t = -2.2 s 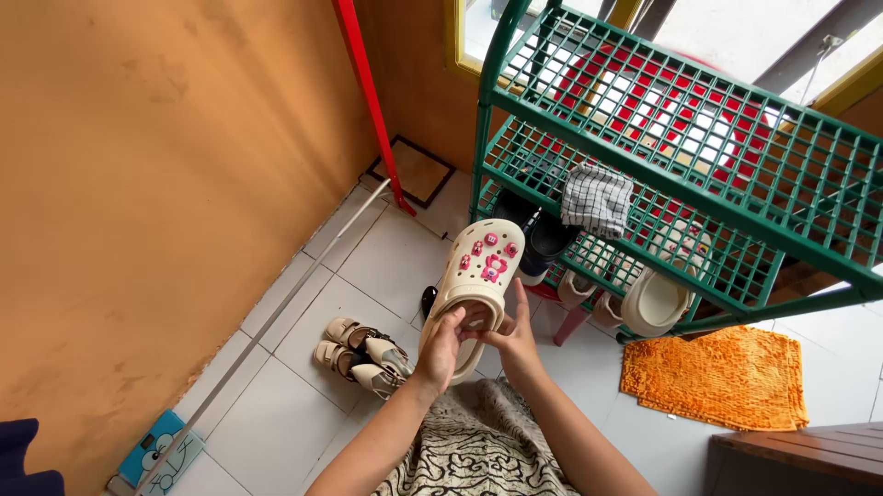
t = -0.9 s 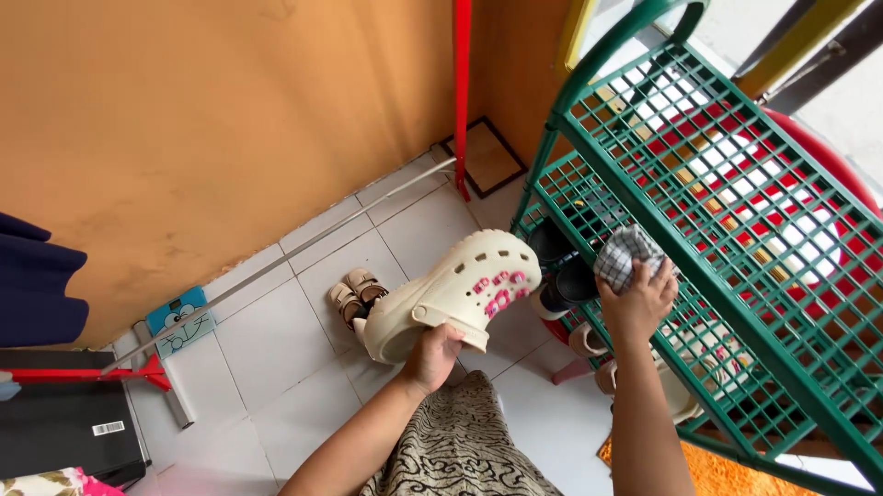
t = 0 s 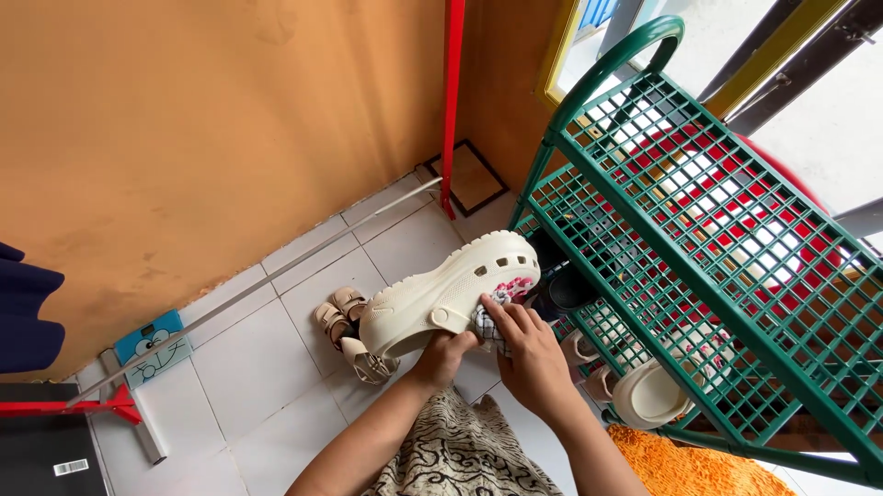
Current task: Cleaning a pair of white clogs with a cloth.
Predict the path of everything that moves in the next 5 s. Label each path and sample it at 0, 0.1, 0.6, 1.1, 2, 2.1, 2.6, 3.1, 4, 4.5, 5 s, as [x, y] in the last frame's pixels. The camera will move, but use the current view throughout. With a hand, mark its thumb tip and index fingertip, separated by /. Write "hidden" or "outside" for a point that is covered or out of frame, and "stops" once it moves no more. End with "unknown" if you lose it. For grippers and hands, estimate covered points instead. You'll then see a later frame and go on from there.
white clog with pink charms: [448, 292] [447, 292] [440, 293] [444, 294] [439, 289] [436, 285] [454, 281] [435, 290] [461, 268] [464, 280] [431, 263]
checkered cloth: [490, 321] [483, 334] [460, 345] [446, 332] [437, 335] [448, 345] [438, 336] [494, 324] [474, 329] [515, 260] [445, 348]
left hand: [477, 336]/[487, 301] [469, 331]/[489, 310] [473, 341]/[484, 324] [468, 359]/[462, 353] [396, 299]/[458, 287] [375, 290]/[425, 267] [390, 285]/[445, 274] [441, 296]/[450, 267] [406, 263]/[442, 263] [401, 276]/[447, 276] [381, 271]/[408, 255]
right hand: [501, 346]/[483, 297] [508, 355]/[477, 312] [488, 360]/[457, 320] [485, 361]/[441, 318] [467, 356]/[437, 321] [479, 370]/[449, 330] [464, 358]/[435, 327] [501, 329]/[500, 303] [474, 337]/[474, 312] [513, 275]/[519, 243] [475, 371]/[433, 343]

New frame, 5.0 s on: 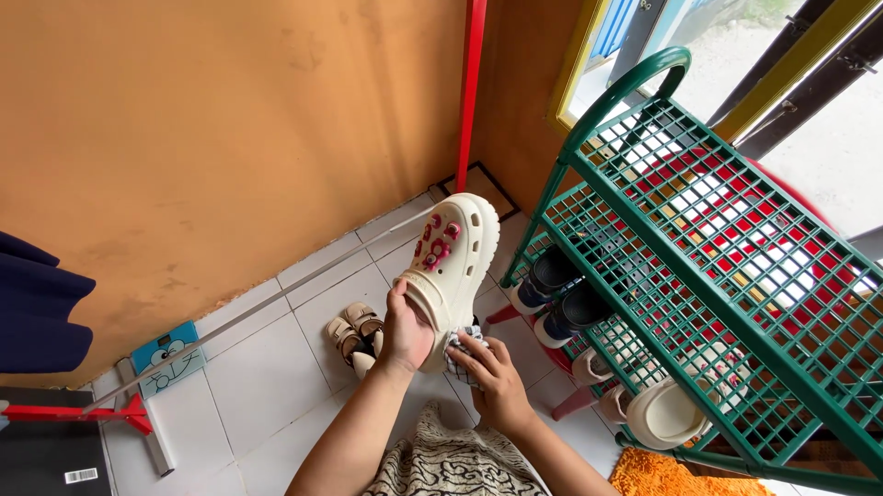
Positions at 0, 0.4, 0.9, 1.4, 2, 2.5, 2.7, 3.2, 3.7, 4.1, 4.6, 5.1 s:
white clog with pink charms: [450, 273] [474, 290] [464, 292] [466, 292] [458, 285] [448, 301] [445, 310] [442, 325] [446, 314] [444, 314] [425, 301] [430, 308]
checkered cloth: [466, 351] [516, 261] [483, 346] [534, 305] [498, 330] [538, 290] [533, 295] [461, 324] [516, 291] [471, 300] [526, 285] [439, 309]
left hand: [402, 279]/[428, 265] [447, 308]/[458, 300] [437, 307]/[450, 288] [449, 336]/[455, 294] [437, 337]/[438, 292] [445, 357]/[437, 347] [460, 369]/[457, 335] [477, 386]/[486, 370] [468, 371]/[477, 355] [470, 365]/[490, 332] [450, 354]/[467, 328] [471, 370]/[479, 342]
right hand: [491, 379]/[451, 350] [526, 286]/[518, 247] [494, 372]/[472, 343] [534, 317]/[547, 294] [501, 334]/[494, 315] [560, 317]/[526, 279] [560, 310]/[508, 289] [480, 331]/[435, 320] [551, 317]/[497, 296] [493, 326]/[452, 290] [556, 315]/[505, 293] [457, 338]/[410, 320]

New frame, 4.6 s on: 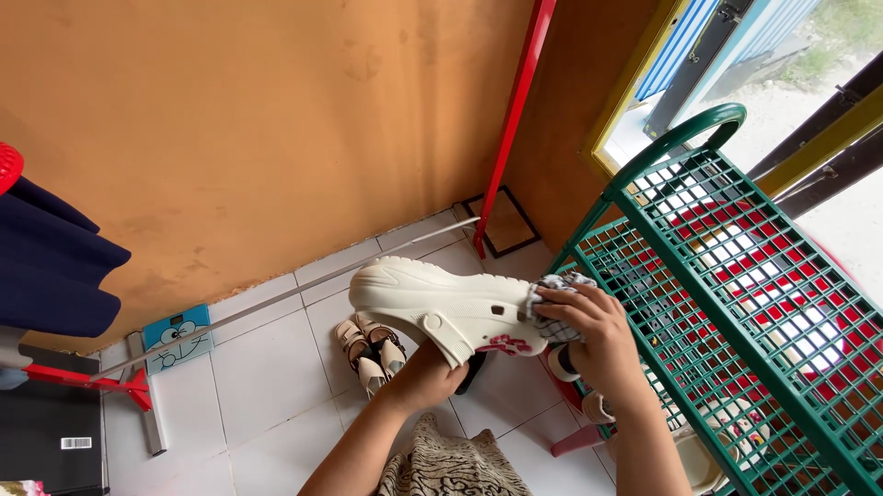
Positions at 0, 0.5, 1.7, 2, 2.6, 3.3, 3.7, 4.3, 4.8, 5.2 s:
white clog with pink charms: [453, 309] [454, 316] [460, 320] [454, 313] [456, 315] [464, 313] [469, 310] [490, 309] [472, 294] [470, 287]
checkered cloth: [557, 306] [473, 318] [538, 303] [538, 305] [559, 307] [558, 299] [566, 301] [569, 316] [490, 354] [488, 352]
left hand: [472, 364]/[492, 341] [487, 384]/[499, 357] [475, 371]/[492, 349] [476, 369]/[493, 340] [482, 357]/[482, 360] [481, 357]/[479, 354] [477, 360]/[485, 328] [482, 344]/[480, 307] [451, 307]/[455, 284] [450, 302]/[454, 279]
right hand: [583, 340]/[536, 311] [487, 349]/[445, 324] [552, 332]/[514, 308] [551, 338]/[506, 309] [582, 346]/[533, 316] [578, 335]/[532, 292] [580, 327]/[555, 294] [565, 336]/[578, 302] [478, 380]/[485, 338] [463, 377]/[494, 326]

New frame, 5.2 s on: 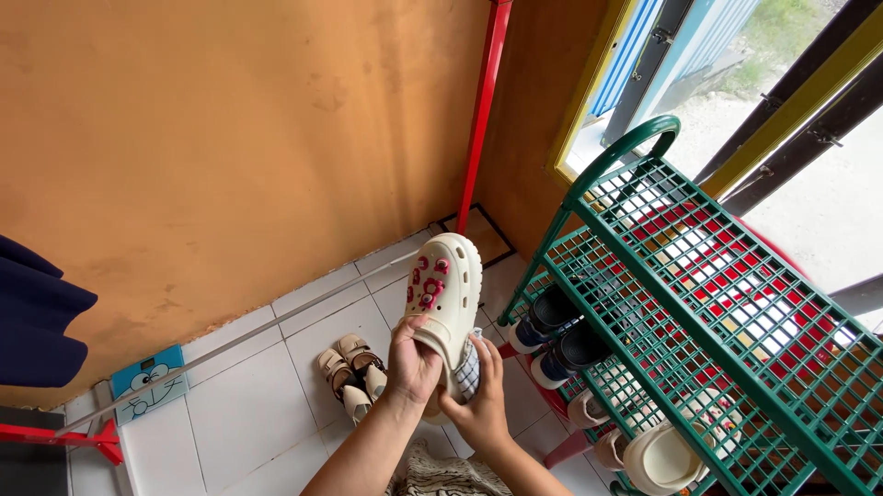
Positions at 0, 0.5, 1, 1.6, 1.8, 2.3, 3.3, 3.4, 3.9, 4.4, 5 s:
white clog with pink charms: [443, 303] [433, 305] [436, 307] [427, 298] [411, 298] [449, 334] [459, 327] [452, 322] [427, 299] [437, 320] [446, 338]
checkered cloth: [466, 366] [466, 368] [448, 340] [445, 349] [439, 376] [462, 308] [491, 306] [476, 326] [513, 341] [504, 319] [462, 304]
left hand: [424, 319]/[428, 297] [466, 336]/[463, 333] [405, 327]/[417, 312] [392, 300]/[404, 288] [370, 298]/[380, 284] [413, 317]/[430, 307] [430, 332]/[444, 318] [425, 327]/[434, 303] [435, 335]/[431, 303] [461, 364]/[474, 347] [458, 379]/[464, 388]
right hand: [443, 394]/[470, 340] [454, 384]/[469, 343] [454, 354]/[443, 326] [455, 371]/[431, 341] [444, 406]/[421, 389] [468, 334]/[452, 292] [489, 321]/[489, 286] [485, 349]/[472, 305] [517, 362]/[515, 327] [523, 352]/[478, 322] [470, 330]/[430, 316]

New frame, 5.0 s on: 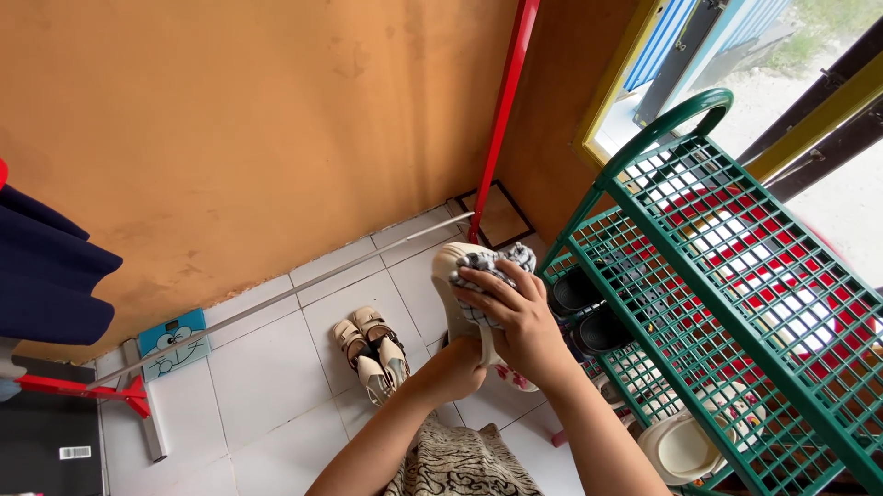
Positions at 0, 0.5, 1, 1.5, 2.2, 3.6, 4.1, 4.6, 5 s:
white clog with pink charms: [469, 314] [448, 289] [457, 303] [448, 299] [450, 286] [471, 290] [479, 301] [456, 299] [459, 291]
checkered cloth: [490, 280] [534, 313] [498, 292] [526, 307] [548, 311] [506, 328] [530, 317] [513, 329] [473, 315]
left hand: [480, 355]/[485, 365] [457, 332]/[467, 327] [469, 346]/[484, 339] [460, 345]/[466, 350] [449, 327]/[437, 288] [458, 294]/[481, 289] [439, 289]/[442, 294] [418, 295]/[450, 283] [430, 300]/[461, 297]
right hand: [496, 307]/[456, 291] [554, 339]/[510, 312] [514, 323]/[471, 303] [532, 333]/[493, 317] [565, 342]/[541, 298] [490, 331]/[509, 307] [511, 320]/[526, 298] [510, 338]/[530, 286] [469, 341]/[471, 312]

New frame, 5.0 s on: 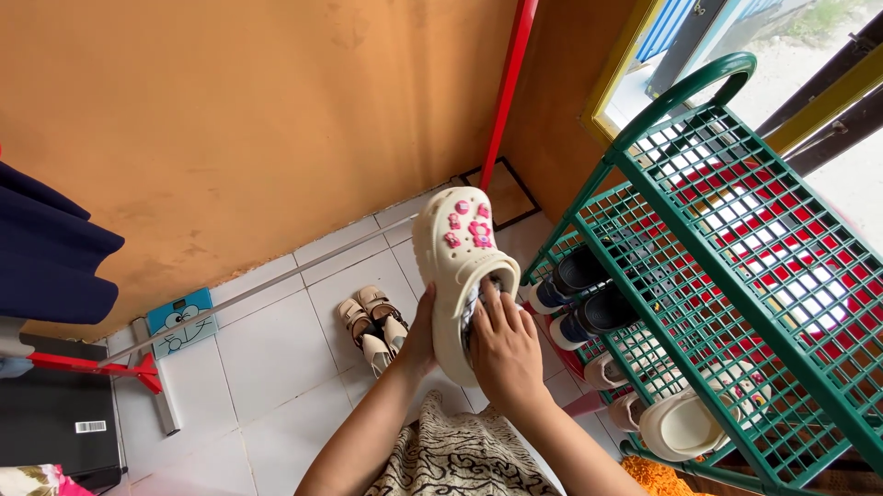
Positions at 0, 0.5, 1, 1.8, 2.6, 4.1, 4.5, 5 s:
white clog with pink charms: [462, 276] [473, 285] [479, 289] [456, 283] [462, 284] [519, 314] [533, 338] [562, 375]
checkered cloth: [476, 300] hidden hidden [476, 351] [484, 342] [531, 406] [537, 424] [542, 461]
left hand: [432, 285]/[464, 282] [452, 287]/[448, 275] [453, 300]/[463, 280] [424, 284]/[446, 276] [438, 286]/[455, 278] [494, 289]/[504, 294] [511, 311]/[506, 299] [541, 374]/[542, 341]
right hand: [472, 327]/[474, 298] [483, 322]/[480, 317] [488, 330]/[479, 317] [485, 361]/[469, 361] [501, 357]/[486, 336] [529, 360]/[537, 339] [542, 379]/[553, 366] [554, 418]/[564, 414]

